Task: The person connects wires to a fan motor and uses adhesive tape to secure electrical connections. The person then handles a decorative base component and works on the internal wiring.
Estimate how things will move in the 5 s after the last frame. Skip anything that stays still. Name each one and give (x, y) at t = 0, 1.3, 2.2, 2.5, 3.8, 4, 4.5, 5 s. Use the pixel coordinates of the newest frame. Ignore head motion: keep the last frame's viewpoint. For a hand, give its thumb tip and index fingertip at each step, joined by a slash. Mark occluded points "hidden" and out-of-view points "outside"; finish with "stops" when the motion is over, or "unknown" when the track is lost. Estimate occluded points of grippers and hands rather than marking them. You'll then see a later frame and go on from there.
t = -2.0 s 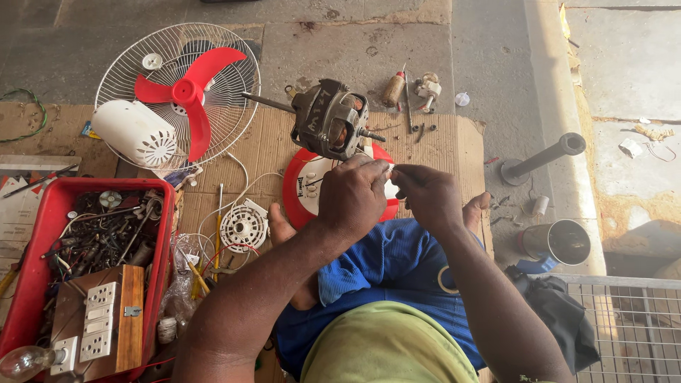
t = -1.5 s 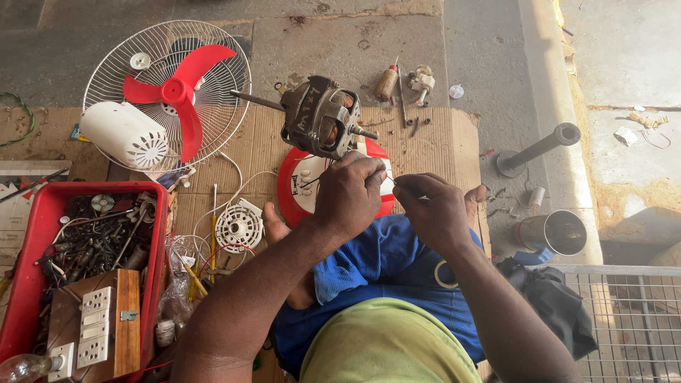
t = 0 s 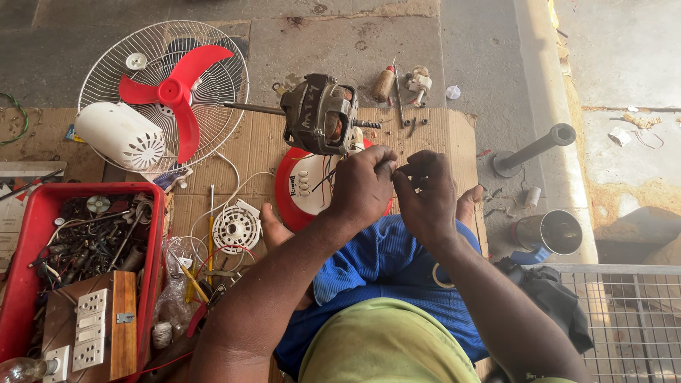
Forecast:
grey metal fan motor: (319, 115) (316, 114) (315, 114) (318, 115) (311, 114) (306, 119) (324, 123) (330, 105)
bunch of thin motor wires: (389, 168) (387, 170) (384, 160) (389, 164) (390, 159) (387, 164) (334, 163) (347, 152)
left hand: (394, 161)/(395, 156) (385, 162)/(386, 147) (387, 159)/(386, 147) (389, 159)/(388, 149) (382, 152)/(380, 142) (376, 152)/(374, 143) (388, 169)/(375, 145) (382, 165)/(379, 148)
right hand: (397, 175)/(415, 162) (396, 179)/(389, 167) (399, 182)/(405, 155) (396, 174)/(401, 164) (387, 174)/(395, 155) (387, 165)/(390, 159) (391, 187)/(393, 182) (409, 191)/(410, 177)

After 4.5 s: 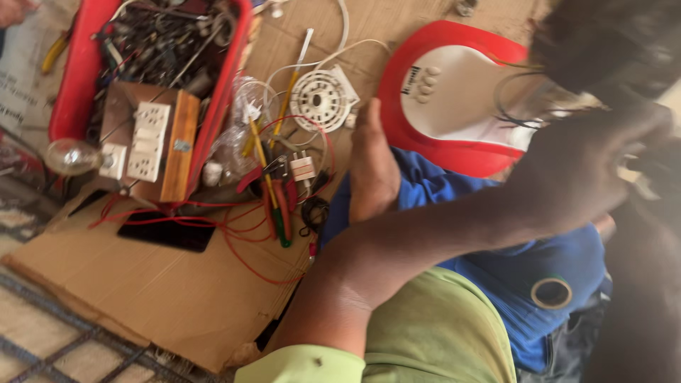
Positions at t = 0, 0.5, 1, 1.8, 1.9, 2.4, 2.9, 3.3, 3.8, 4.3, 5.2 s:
grey metal fan motor: (612, 48) (655, 20) (655, 18) (655, 18) (655, 18) (655, 18) (655, 18) (655, 18) outside outside outside
bunch of thin motor wires: (532, 106) (566, 101) (545, 113) (545, 113) (545, 113) (545, 113) (545, 113) (529, 93) (526, 86) (538, 92) (533, 94)
red-handled wire stripper: (266, 183) (266, 183) hidden hidden hidden (474, 229) (590, 260) (569, 232) (577, 213) (602, 166) (550, 197)
left hand: (633, 171)/(654, 128) (625, 160)/(654, 136) (344, 144)/(342, 135) (273, 168)/(270, 166) (279, 177)/(269, 166) (436, 231)/(446, 221) (577, 251)/(579, 233) (661, 172)/outside (666, 134)/outside outside (676, 144)/outside
right hand: (588, 183)/(597, 178) (602, 198)/(621, 181) (598, 163)/(612, 153) (616, 180)/(584, 175) (585, 197)/(566, 196) (531, 313)/(517, 209) (641, 317)/(618, 234) (567, 262)/(585, 216) (558, 236)/(578, 201) (579, 193)/(592, 172) (529, 212)/(598, 184)

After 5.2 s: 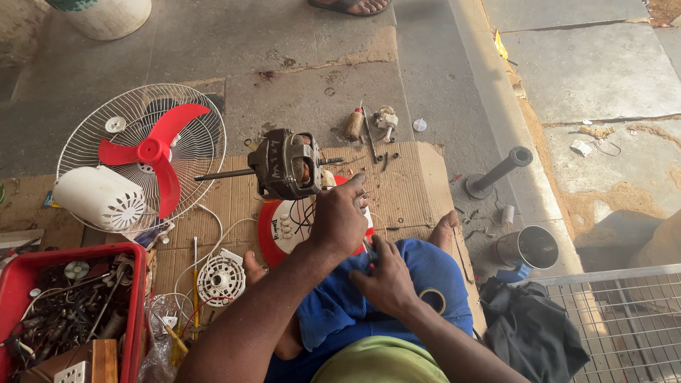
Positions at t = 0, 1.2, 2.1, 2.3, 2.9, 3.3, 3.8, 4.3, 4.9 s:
bunch of thin motor wires: (303, 213) (313, 210) (320, 211) (318, 210) (312, 212) (315, 208) (322, 198) (323, 189) (318, 186)
red-handled wire stripper: (371, 255) (352, 293) stops
left hand: (359, 200)/(364, 175) (352, 238)/(340, 212) (332, 222)/(332, 213) (326, 222)/(329, 215) (324, 223)/(328, 215) (327, 224)/(328, 210) (344, 216)/(339, 194) (336, 200)/(334, 199) (336, 203)/(335, 197)
right hand: (352, 276)/(376, 233) (364, 201)/(363, 199) (353, 208)/(354, 215) (348, 216)/(350, 221) (341, 233)/(337, 221) (346, 217)/(348, 210) (358, 205)/(364, 200) (364, 179)/(369, 176) (353, 187)/(355, 181)

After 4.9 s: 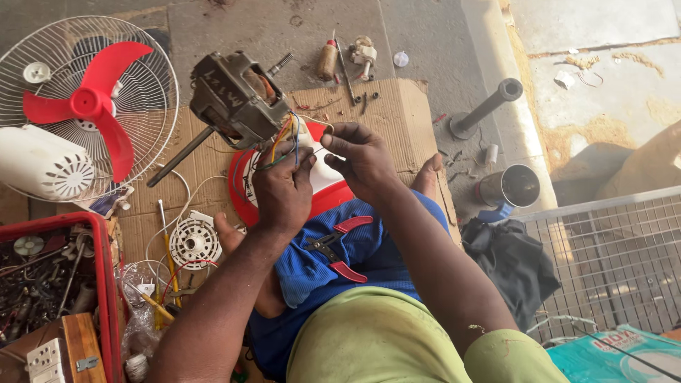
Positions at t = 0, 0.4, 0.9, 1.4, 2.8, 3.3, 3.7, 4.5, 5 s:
grey metal fan motor: (238, 100) (237, 97) (233, 95) (237, 93) (250, 99) stops
bunch of thin motor wires: (289, 138) (288, 131) (289, 124) (289, 126) (269, 163) (289, 156) stops
green tape roll: (409, 256) (409, 256) (421, 251) (386, 124) (263, 69) (291, 67) (323, 180) (308, 180) (306, 183)
left hand: (312, 157)/(311, 151) (313, 155)/(313, 148) (313, 164)/(311, 160) (313, 165)/(312, 157) (309, 176)/(308, 167) (305, 178)/(302, 167) (289, 179)/(290, 161) (283, 179)/(284, 167) (288, 179)/(292, 168)
right hand: (330, 138)/(332, 131) (441, 223)/(441, 214) (427, 271)/(425, 257) (401, 144)/(405, 129) (255, 130)/(266, 97) (286, 112)/(311, 99) (334, 188)/(333, 177) (320, 191)/(320, 178) (318, 192)/(317, 180)

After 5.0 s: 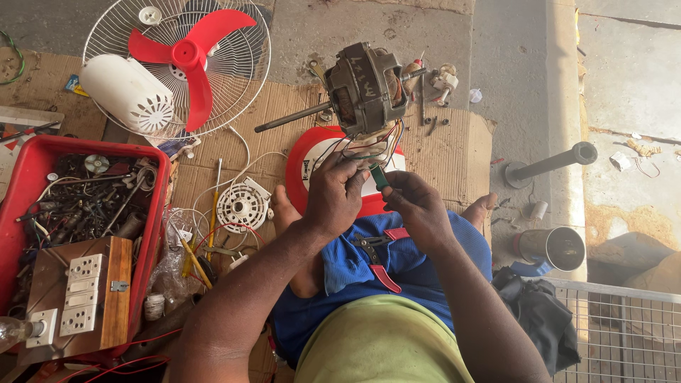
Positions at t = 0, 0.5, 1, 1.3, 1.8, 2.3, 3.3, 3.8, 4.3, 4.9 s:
grey metal fan motor: (365, 89) (364, 89) (364, 89) (364, 88) (363, 89) (358, 90) (357, 94) (359, 94) (358, 95) (354, 101)
bunch of thin motor wires: (372, 146) (371, 145) (371, 146) (371, 146) (367, 148) (347, 147) (356, 157) (357, 153) (351, 152) (351, 159)
green tape roll: (379, 179) (378, 179) (377, 181) (376, 184) (375, 184) (373, 154) (376, 188) (378, 182) (371, 159) (375, 191)
left hand: (366, 170)/(372, 161) (366, 172)/(371, 162) (366, 169)/(374, 161) (364, 169)/(371, 164) (360, 170)/(366, 165) (363, 172)/(365, 173) (365, 175)/(367, 167) (364, 175)/(370, 164) (364, 171)/(368, 171) (362, 181)/(362, 177)
right hand: (385, 191)/(384, 180) (386, 195)/(384, 181) (384, 194)/(382, 181) (383, 196)/(380, 184) (395, 193)/(389, 175) (403, 151)/(402, 146) (375, 202)/(377, 192) (383, 205)/(370, 170) (380, 190)/(380, 161) (380, 206)/(381, 193)

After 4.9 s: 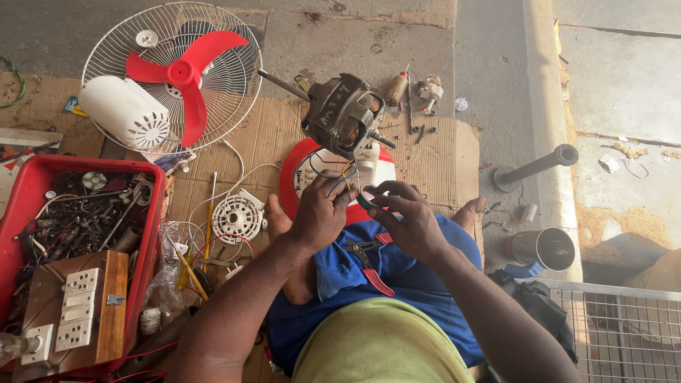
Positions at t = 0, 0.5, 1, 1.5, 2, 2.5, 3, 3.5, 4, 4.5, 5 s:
bunch of thin motor wires: (343, 170) (332, 172) (325, 167) (329, 169) (334, 170) (346, 166) (345, 167) (333, 170) (332, 169) (332, 168) (325, 169)
green tape roll: (367, 201) (369, 201) (372, 201) (374, 200) (372, 202) (377, 196) (379, 199) (350, 182) (352, 179) (377, 177) (372, 195)
left hand: (354, 191)/(354, 187) (353, 192)/(357, 182) (376, 194)/(366, 180) (358, 193)/(357, 193) (362, 194)/(360, 194) (366, 185)/(366, 185) (363, 184)/(363, 186) (354, 197)/(358, 189) (352, 190)/(361, 184) (356, 190)/(353, 184) (352, 191)/(351, 191)
right hand: (373, 215)/(373, 203) (348, 190)/(350, 165) (335, 164)/(347, 157) (367, 225)/(371, 191) (362, 154)/(383, 115) (384, 186)/(393, 170) (379, 213)/(384, 192) (356, 194)/(353, 177) (377, 186)/(362, 169) (374, 198)/(376, 185) (362, 207)/(369, 185)

